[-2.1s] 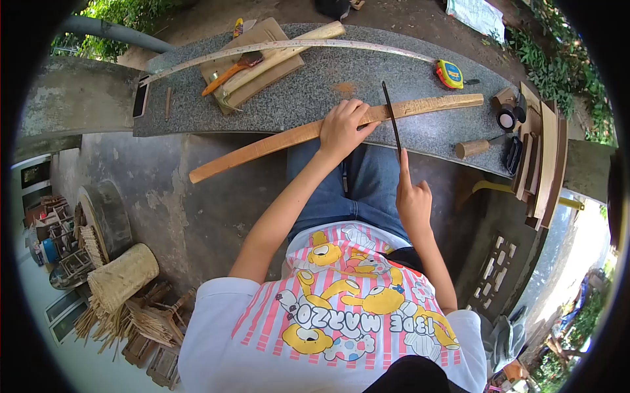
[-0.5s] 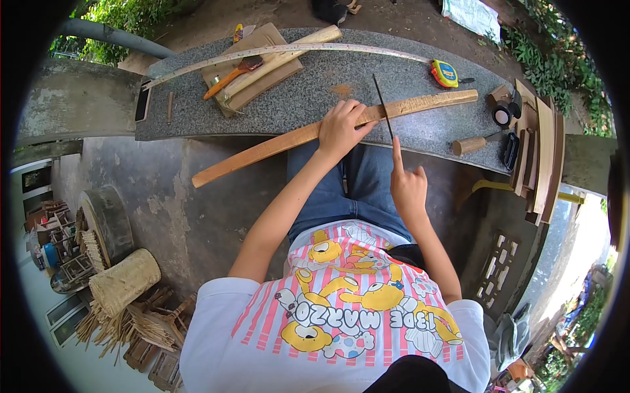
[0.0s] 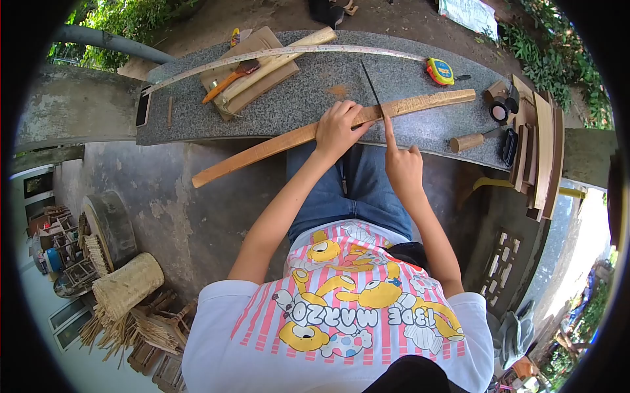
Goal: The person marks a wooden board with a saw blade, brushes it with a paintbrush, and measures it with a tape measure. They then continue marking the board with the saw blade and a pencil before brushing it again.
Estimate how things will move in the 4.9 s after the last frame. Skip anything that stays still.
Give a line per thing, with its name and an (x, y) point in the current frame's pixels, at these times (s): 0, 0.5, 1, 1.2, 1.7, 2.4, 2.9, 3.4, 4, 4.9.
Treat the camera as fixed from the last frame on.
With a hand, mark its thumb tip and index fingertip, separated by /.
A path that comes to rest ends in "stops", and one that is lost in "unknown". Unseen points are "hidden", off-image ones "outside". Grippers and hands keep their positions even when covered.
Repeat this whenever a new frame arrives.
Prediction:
thin dark saw blade: (378, 101) (379, 105) (383, 106) (388, 124) (388, 123) (389, 108) (386, 117) (382, 105) (383, 108) (379, 100)
left hand: (370, 123)/(360, 108) (370, 125)/(361, 111) (374, 129)/(365, 113) (374, 129)/(365, 113) (373, 129)/(364, 114) (378, 138)/(371, 120) (374, 132)/(366, 116) stops
right hand: (395, 156)/(390, 120) (396, 156)/(392, 120) (398, 161)/(396, 125) (403, 180)/(400, 144) (403, 180)/(399, 144) (398, 168)/(399, 130) (400, 177)/(398, 140) (397, 165)/(394, 128) (397, 168)/(395, 131) (396, 153)/(392, 118)

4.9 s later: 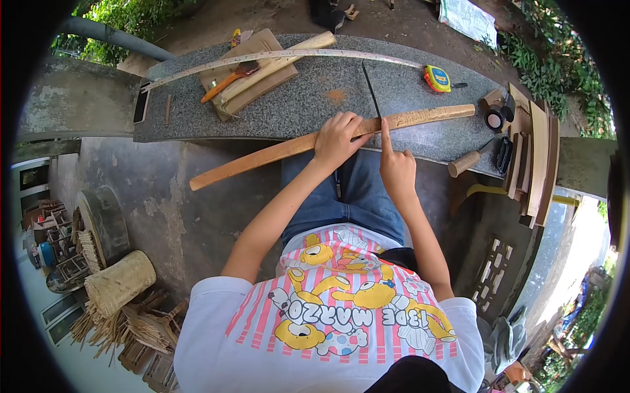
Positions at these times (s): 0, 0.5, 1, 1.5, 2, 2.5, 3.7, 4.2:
thin dark saw blade: (376, 105) (391, 130) (386, 130) (383, 120) (385, 123) (386, 134) (384, 123) (386, 132)
right hand: (390, 158)/(388, 123) (397, 177)/(401, 170) (394, 174)/(397, 167) (390, 163)/(393, 159) (391, 166)/(394, 162) (395, 179)/(398, 174) (390, 165)/(394, 161) (394, 174)/(397, 170)

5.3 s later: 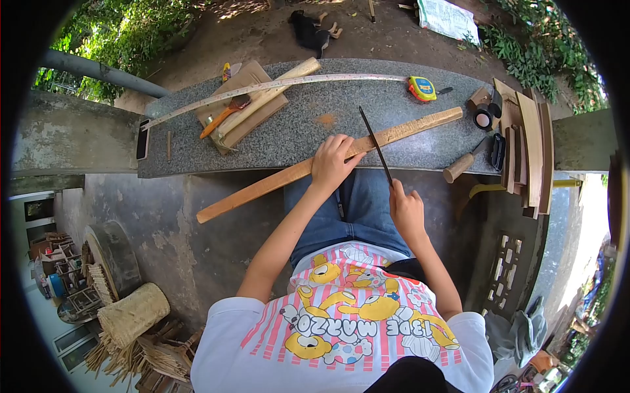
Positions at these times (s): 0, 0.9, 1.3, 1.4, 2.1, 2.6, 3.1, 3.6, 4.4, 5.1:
thin dark saw blade: (377, 146) (374, 145) (376, 151) (367, 130) (365, 126) (367, 129) (372, 143) (376, 150) (364, 126) (374, 149)
right hand: (391, 190)/(393, 185) (389, 190)/(389, 184) (392, 195)/(393, 190) (383, 173)/(384, 169) (379, 162)/(380, 158) (381, 171)/(382, 166) (386, 182)/(387, 176) (391, 194)/(392, 187) (377, 163)/(379, 160) (388, 193)/(388, 186)

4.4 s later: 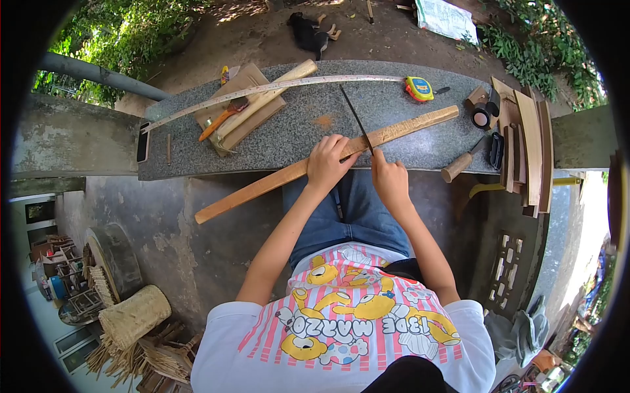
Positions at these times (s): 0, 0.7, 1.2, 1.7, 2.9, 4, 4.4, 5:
thin dark saw blade: (361, 127) (371, 150) (369, 147) (368, 148) (369, 145) (360, 125) (366, 139) (374, 136)
right hand: (375, 163)/(377, 160) (386, 193)/(386, 186) (382, 186)/(382, 179) (385, 191)/(385, 185) (381, 188)/(383, 185) (376, 170)/(376, 166) (379, 182)/(380, 177) (387, 179)/(389, 177)

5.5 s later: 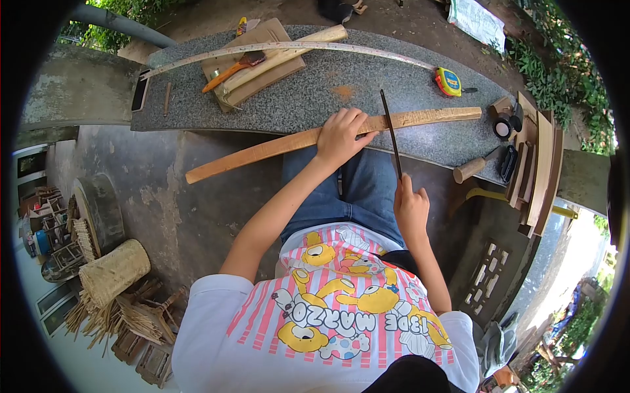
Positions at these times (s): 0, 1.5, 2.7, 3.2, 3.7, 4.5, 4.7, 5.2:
long wooden board: (333, 132) (335, 129) (332, 130) (330, 126) (333, 124) (334, 123) (338, 125) (348, 121)
thin dark saw blade: (393, 135) (393, 138) (387, 105) (428, 129) (458, 89) (454, 89) (455, 91) (457, 95)
orange-handled paintbrush: (234, 69) (234, 69) (234, 69) (234, 69) (235, 69) (195, 89) (189, 112) (395, 110)
left hand: (374, 134)/(365, 117) (375, 135)/(367, 119) (374, 136)/(366, 119) (375, 130)/(367, 109) (212, 89)/(202, 80) (169, 99)/(169, 96) (155, 101)/(161, 101) (389, 79)/(380, 83)
right hand: (399, 181)/(401, 176) (398, 182)/(400, 179) (392, 147)/(394, 147) (433, 184)/(435, 175) (447, 123)/(445, 115) stops

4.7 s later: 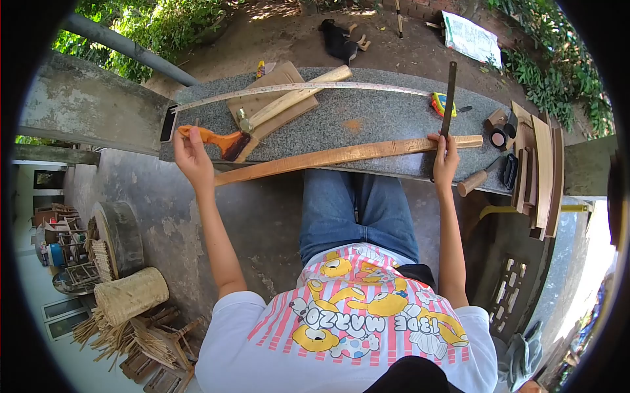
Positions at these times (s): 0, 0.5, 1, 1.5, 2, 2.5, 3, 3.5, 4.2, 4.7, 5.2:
orange-handled paintbrush: (222, 141) (396, 136) (363, 113) (329, 112) (333, 124) (362, 124) (302, 103) (367, 104) (306, 107) (329, 103) (323, 118)
left hand: (195, 129)/(199, 130) (386, 108)/(379, 113) (346, 91)/(340, 100) (315, 93)/(311, 100) (321, 100)/(316, 109) (353, 103)/(344, 113) (290, 90)/(287, 86) (376, 89)/(375, 76) (311, 106)/(301, 101) (322, 97)/(313, 102) (307, 114)/(302, 121)
right hand: (442, 137)/(439, 133) (443, 140)/(440, 136) (442, 141)/(439, 137) (443, 142)/(440, 138) (443, 143)/(440, 138) (443, 143)/(440, 139) (443, 144)/(439, 140) (443, 144)/(439, 141) (443, 144)/(439, 139) (443, 145)/(440, 141) (452, 151)/(452, 137)

